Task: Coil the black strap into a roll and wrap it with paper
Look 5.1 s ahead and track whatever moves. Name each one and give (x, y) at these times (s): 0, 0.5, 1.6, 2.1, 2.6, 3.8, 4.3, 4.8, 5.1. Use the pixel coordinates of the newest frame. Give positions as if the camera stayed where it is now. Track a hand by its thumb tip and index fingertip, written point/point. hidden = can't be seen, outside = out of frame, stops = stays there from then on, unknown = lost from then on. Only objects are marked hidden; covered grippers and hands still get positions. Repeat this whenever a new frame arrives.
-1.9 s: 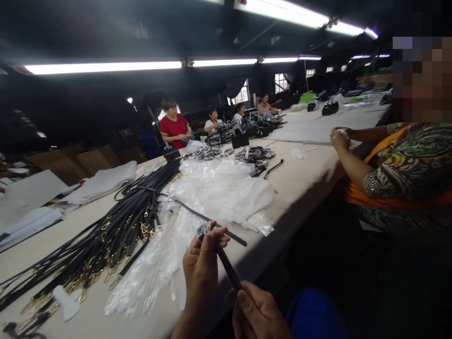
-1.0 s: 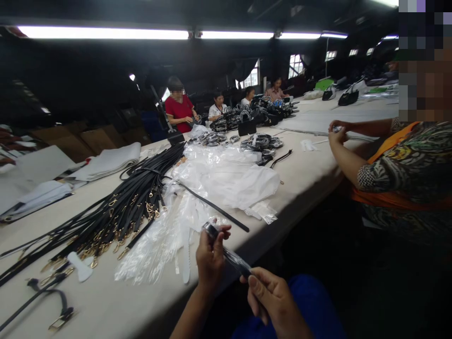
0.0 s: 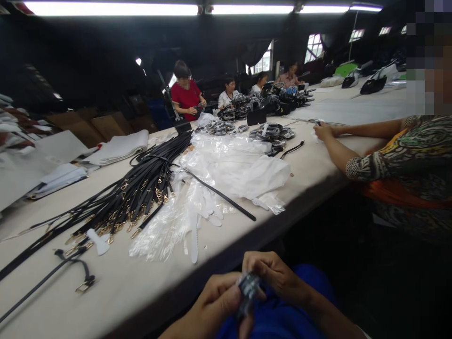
black strap in clear plastic sleeve: (247, 291) (214, 214) hidden hidden (223, 218) (267, 290) (262, 280) (223, 234) (225, 224)
left hand: (240, 285)/(262, 303) (216, 219)/(220, 205) unknown
right hand: (251, 258)/(251, 283) (240, 264)/(231, 269) (259, 271)/(255, 286) unknown

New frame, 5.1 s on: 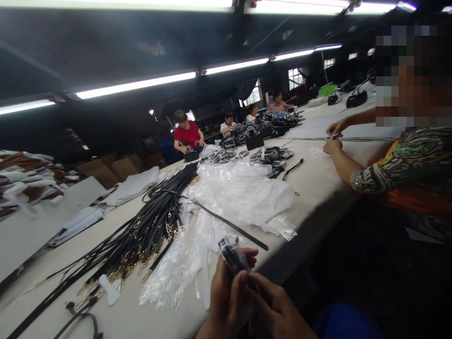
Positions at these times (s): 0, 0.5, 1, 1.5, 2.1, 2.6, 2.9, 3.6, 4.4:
black strap in clear plastic sleeve: (232, 257) (211, 249) (229, 267) (230, 278) outside (240, 300) (231, 258) (247, 273) (252, 293)
left hand: (241, 272)/(245, 252) (218, 256)/(221, 242) (235, 287)/(239, 271) (240, 298)/(240, 289) outside (220, 313)/(254, 294) (221, 265)/(235, 248) (254, 291)/(252, 263) (256, 311)/(257, 281)
right hand: (247, 287)/(240, 288) (244, 293)/(231, 327) (251, 308)/(246, 320) (262, 317)/(261, 327) (264, 309)/(265, 311) (267, 288)/(248, 279) (256, 282)/(242, 287) (255, 283)/(253, 286) (261, 282)/(251, 286)

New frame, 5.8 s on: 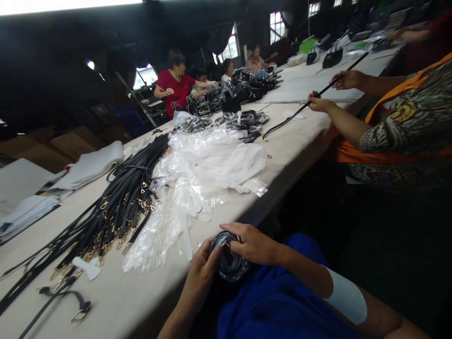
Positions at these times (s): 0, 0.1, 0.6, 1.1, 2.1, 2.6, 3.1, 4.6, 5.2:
black strap in clear plastic sleeve: (230, 257) (231, 258) (231, 250) (226, 258) (232, 267) (205, 251) (211, 262) (189, 268) (155, 269)
right hand: (231, 243)/(218, 225) (229, 242)/(218, 225) (229, 221)/(223, 221) (216, 233)/(209, 234) (211, 248)/(202, 252) (220, 246)/(204, 223) (214, 257)/(201, 240) (187, 225)/(189, 233) (182, 201)/(187, 201)

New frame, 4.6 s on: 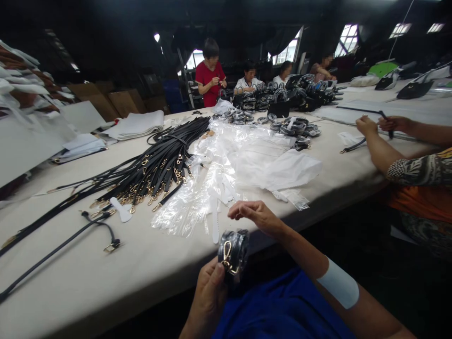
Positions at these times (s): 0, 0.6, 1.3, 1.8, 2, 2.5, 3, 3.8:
black strap in clear plastic sleeve: (233, 252) (190, 237) (223, 219) (255, 224) (256, 227) (246, 234) (246, 230) (251, 223)
white paper strip: hidden (220, 195) (242, 228) (268, 246) (277, 256) (257, 261) (242, 232) (249, 230)
left hand: (221, 261)/(236, 266) (169, 240)/(181, 228) (218, 226)/(226, 226) (256, 236)/(256, 224) (258, 241)/(259, 233) (250, 248)/(257, 240) (249, 244)/(248, 235) (244, 232)/(248, 221)
right hand: (237, 209)/(231, 217) (217, 184)/(220, 186) (246, 225)/(246, 233) (262, 226)/(258, 237) (263, 230)/(264, 243) (259, 247)/(258, 249) (248, 234)/(240, 228) (252, 223)/(245, 232)

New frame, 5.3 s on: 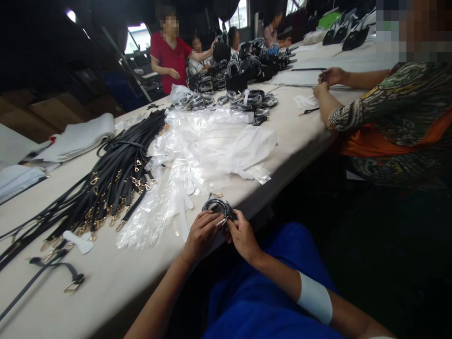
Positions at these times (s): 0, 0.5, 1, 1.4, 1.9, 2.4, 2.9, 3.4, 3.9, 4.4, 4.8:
black strap in clear plastic sleeve: (218, 214) (211, 205) (210, 203) (209, 202) (208, 202) (207, 201) (204, 199) (204, 198) (203, 199) (205, 200) (206, 205)
white paper strip: (222, 220) (215, 211) (212, 203) (216, 204) (221, 213) (219, 212) (207, 203) (203, 200) (205, 201) (207, 204) (208, 206)
left hand: (218, 224)/(225, 218) (215, 209)/(219, 206) (213, 205)/(214, 209) (215, 209)/(219, 200) (214, 207)/(216, 206) (210, 205)/(211, 202) (203, 204)/(205, 202) (200, 204)/(202, 201) (204, 208)/(206, 202) (200, 205)/(204, 199) (208, 202)/(207, 205)
right hand: (225, 217)/(227, 211) (222, 203)/(217, 196) (218, 215)/(218, 205) (221, 207)/(225, 207) (222, 208)/(220, 209) (220, 213)/(216, 209) (206, 205)/(206, 206) (205, 202)/(206, 203) (212, 203)/(210, 204) stops

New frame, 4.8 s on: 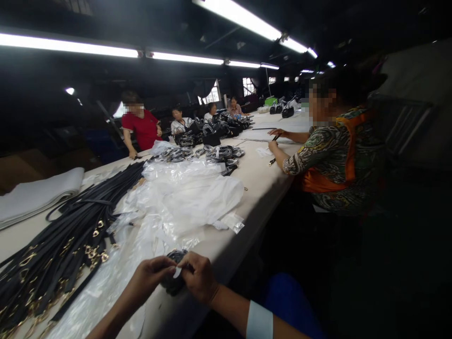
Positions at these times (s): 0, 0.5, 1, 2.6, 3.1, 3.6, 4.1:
black strap in clear plastic sleeve: (175, 271) (175, 270) (172, 268) (163, 276) (167, 274) (168, 275) (170, 278)
left hand: (177, 267)/(176, 271) (174, 270)/(174, 271) (164, 266)/(165, 269) (184, 293)/(192, 283) (141, 284)/(149, 275) (149, 274)/(150, 262) (155, 272)/(156, 260)
right hand: (185, 268)/(178, 268) (175, 270)/(181, 276) (180, 270)/(183, 280) unknown

